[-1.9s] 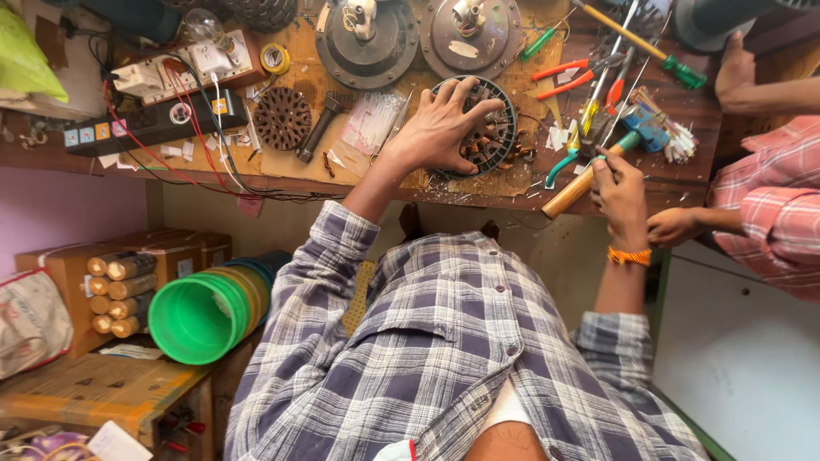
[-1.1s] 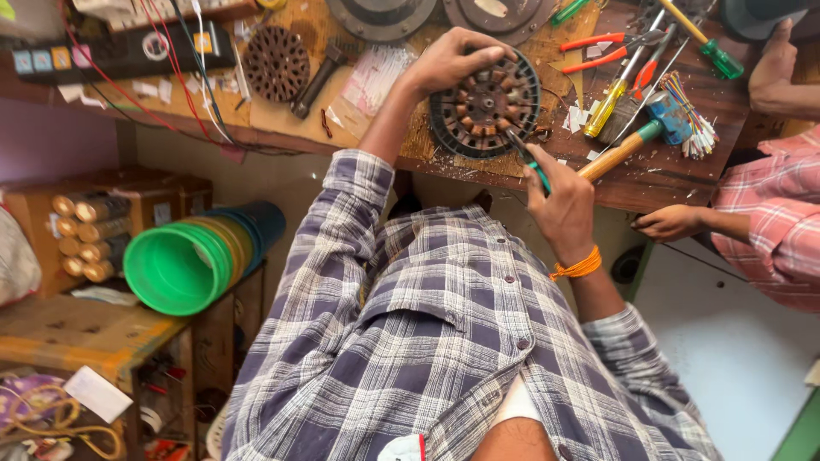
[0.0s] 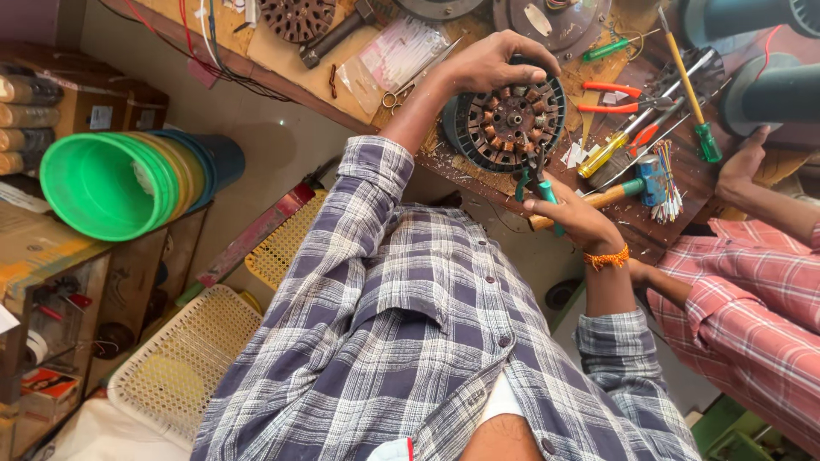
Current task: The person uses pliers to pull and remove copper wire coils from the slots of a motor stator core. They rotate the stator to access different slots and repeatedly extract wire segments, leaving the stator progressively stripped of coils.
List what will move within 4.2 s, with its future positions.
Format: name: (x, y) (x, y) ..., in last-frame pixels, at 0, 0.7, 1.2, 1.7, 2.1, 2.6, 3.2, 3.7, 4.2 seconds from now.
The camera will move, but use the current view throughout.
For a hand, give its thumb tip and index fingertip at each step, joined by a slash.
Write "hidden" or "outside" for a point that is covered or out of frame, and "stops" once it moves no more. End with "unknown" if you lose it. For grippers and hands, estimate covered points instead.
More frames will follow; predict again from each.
teal-handled pliers: (534, 182) (530, 175) (539, 183) (536, 189) (522, 178) (521, 179) (517, 195) (508, 172) (531, 196)
left hand: (538, 80)/(550, 72) (554, 80)/(589, 17) (547, 76)/(572, 37) (514, 57)/outside (510, 59)/(521, 57) stops
right hand: (528, 203)/(518, 183) (524, 176)/(532, 166) (541, 167)/(550, 164) (540, 205)/(552, 180) (517, 187)/(528, 158) (503, 189)/(518, 181) (515, 207)/(492, 178) (498, 180)/(501, 188) (519, 189)/(522, 201)

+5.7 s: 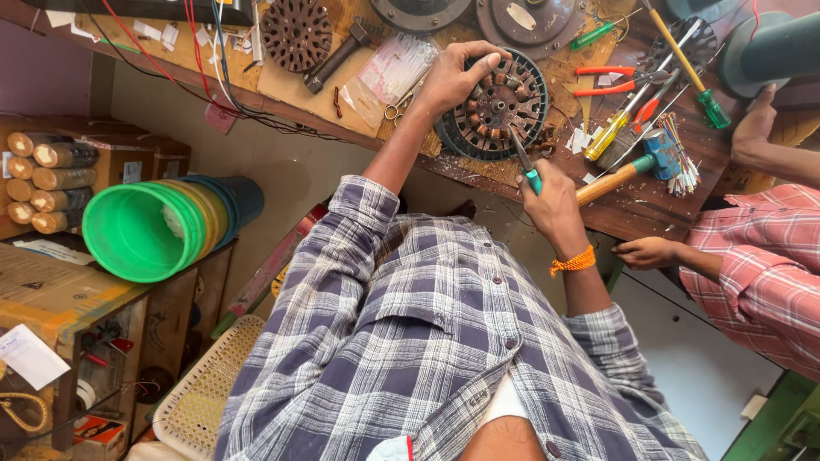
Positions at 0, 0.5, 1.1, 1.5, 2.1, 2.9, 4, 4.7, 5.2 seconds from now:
teal-handled pliers: (527, 164) (518, 162) (504, 183) (540, 181) (545, 172) (519, 162) (557, 166) (531, 166) (520, 165)
left hand: (498, 59)/(507, 58) (497, 60)/(501, 21) (503, 51)/(509, 38) (472, 56)/(472, 37) (484, 60)/(486, 20) (494, 64)/(504, 59) (473, 60)/(478, 46) (505, 55)/(516, 52) (504, 56)/(514, 54)
right hand: (516, 177)/(529, 165) (513, 164)/(518, 161) (502, 187)/(507, 187) (530, 184)/(537, 186) (550, 184)/(560, 162) (511, 179)/(522, 177) (562, 161)/(574, 147) (521, 172)/(537, 151) (515, 163)/(520, 156)

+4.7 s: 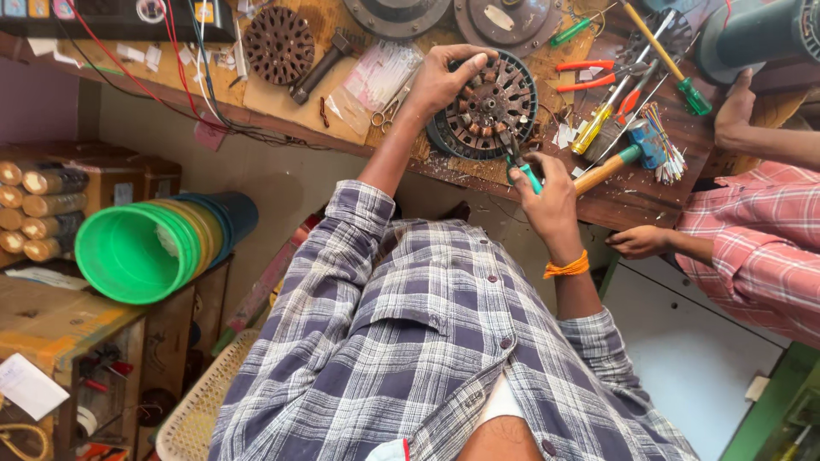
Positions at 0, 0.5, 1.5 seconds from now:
left hand: (485, 56)/(496, 52) (485, 57)/(494, 55) (445, 67)/(447, 51)
right hand: (509, 170)/(524, 148) (503, 162)/(508, 155) (548, 156)/(543, 163)

